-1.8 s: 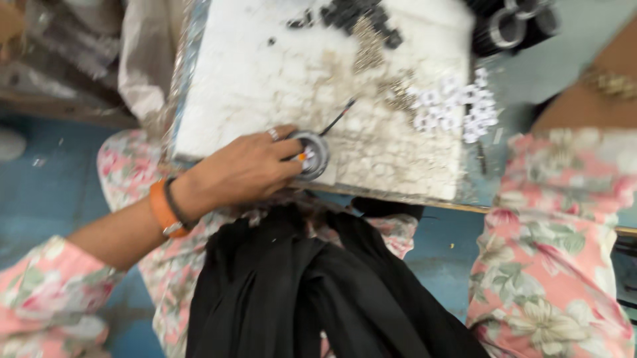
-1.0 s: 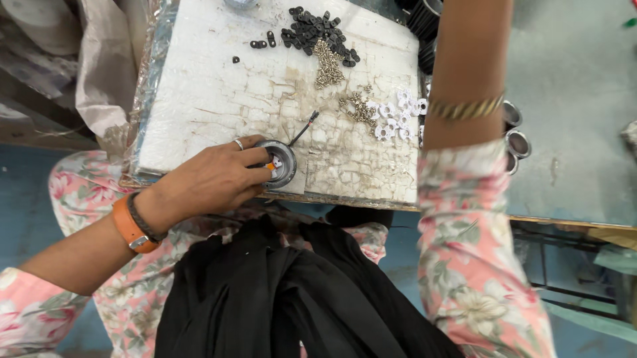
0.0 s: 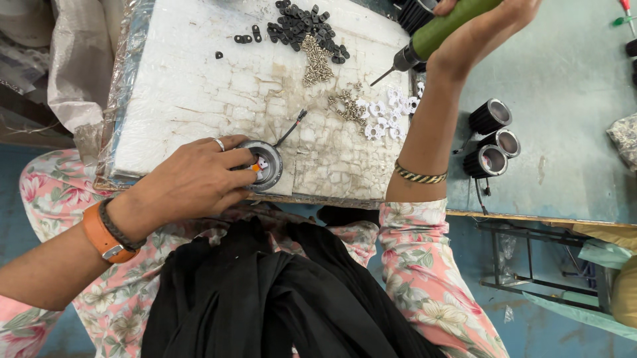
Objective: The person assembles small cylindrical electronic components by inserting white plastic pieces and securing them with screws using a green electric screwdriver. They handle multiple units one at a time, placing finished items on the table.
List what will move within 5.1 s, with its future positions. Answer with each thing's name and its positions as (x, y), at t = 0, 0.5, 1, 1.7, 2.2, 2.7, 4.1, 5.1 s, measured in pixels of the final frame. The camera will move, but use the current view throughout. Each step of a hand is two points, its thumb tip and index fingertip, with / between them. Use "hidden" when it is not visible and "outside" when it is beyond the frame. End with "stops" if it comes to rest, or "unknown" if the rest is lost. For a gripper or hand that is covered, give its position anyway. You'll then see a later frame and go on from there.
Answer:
black cylindrical LED housing with silver rim and wire: (259, 165) (259, 163) (251, 162) (253, 159) (251, 158) (253, 158) (253, 161) (263, 146)
green electric screwdriver: (448, 30) (464, 24) (410, 108) (389, 106) (381, 103) (390, 89) (438, 67) (464, 8)
left hand: (244, 194)/(247, 179) (250, 198)/(246, 178) (262, 207)/(240, 181) (257, 180)/(239, 177) (258, 179)/(240, 175) (250, 191)/(245, 175) (251, 192)/(245, 178) (264, 179)/(262, 163)
right hand: outside outside (502, 78)/(479, 93) (492, 64)/(460, 85) (495, 62)/(450, 72) (483, 55)/(441, 61) (532, 21)/(491, 35) outside

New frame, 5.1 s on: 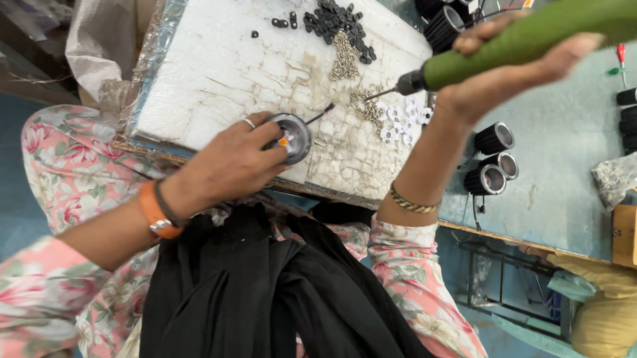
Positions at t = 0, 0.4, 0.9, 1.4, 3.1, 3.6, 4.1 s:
black cylindrical LED housing with silver rim and wire: (287, 138) (288, 138) (289, 138) (290, 139) (292, 155) (288, 159) (285, 160)
green electric screwdriver: (508, 48) (463, 121) (444, 120) (436, 121) hidden hidden (421, 145)
left hand: (281, 171)/(282, 155) (303, 180)/(290, 148) (296, 167)/(288, 156) (295, 165)/(286, 157) (270, 188)/(278, 163) (260, 174)/(266, 170) (255, 178)/(268, 171)
right hand: (587, 55)/(511, 20) (579, 102)/(537, 98) (566, 101)/(515, 107) (552, 99)/(508, 99) unknown

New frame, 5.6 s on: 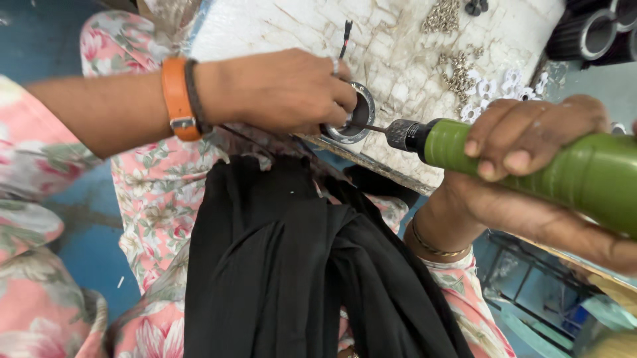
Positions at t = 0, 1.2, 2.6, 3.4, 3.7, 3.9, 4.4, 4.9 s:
black cylindrical LED housing with silver rim and wire: (348, 112) (351, 114) (349, 120) (351, 118) (350, 118) (350, 119) (338, 121) (362, 140)
green electric screwdriver: (523, 164) (530, 142) (514, 108) (520, 71) (521, 80) (520, 69) (609, 107) hidden
left hand: (315, 128)/(329, 120) (349, 144)/(357, 79) (346, 146)/(356, 85) (347, 144)/(360, 83) (347, 147)/(355, 81) (348, 146)/(357, 84) (348, 151)/(355, 95) (366, 183)/(348, 132)
right hand: outside/(583, 142) outside/(560, 121) outside outside/(544, 23) outside/(538, 28) outside/(526, 35) outside (397, 151)/(389, 112)

